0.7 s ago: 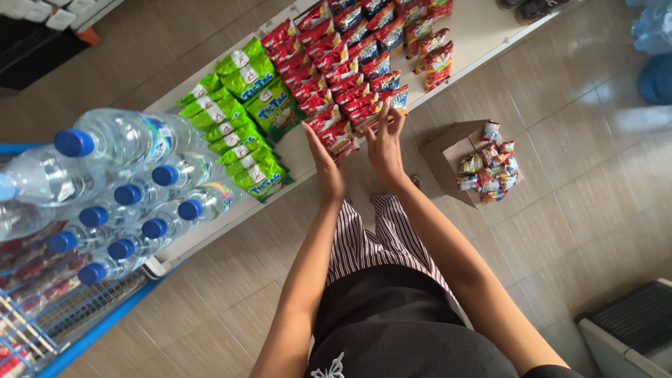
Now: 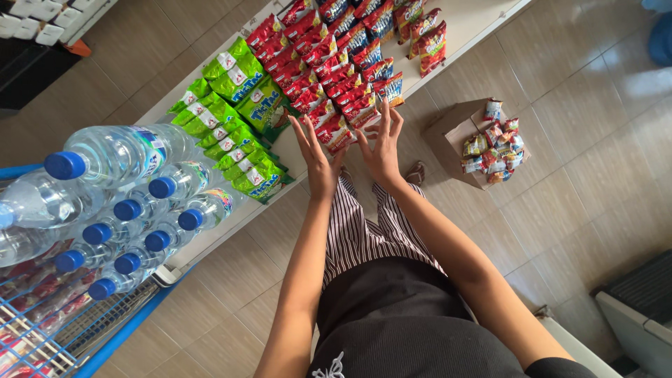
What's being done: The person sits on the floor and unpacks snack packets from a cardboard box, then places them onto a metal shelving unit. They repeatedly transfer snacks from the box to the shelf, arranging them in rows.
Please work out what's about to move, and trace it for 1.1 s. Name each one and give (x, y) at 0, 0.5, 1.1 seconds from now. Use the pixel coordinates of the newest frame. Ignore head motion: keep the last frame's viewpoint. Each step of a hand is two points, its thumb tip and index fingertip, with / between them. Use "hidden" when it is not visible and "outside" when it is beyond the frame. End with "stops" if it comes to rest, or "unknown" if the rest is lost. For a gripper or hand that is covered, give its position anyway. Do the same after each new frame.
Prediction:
red snack packet: (340, 141) (336, 139) (329, 128)
left hand: (349, 145)/(304, 118) (345, 156)/(321, 140) (333, 149)/(318, 136)
right hand: (358, 132)/(388, 98) (345, 147)/(354, 132) (342, 144)/(345, 123)

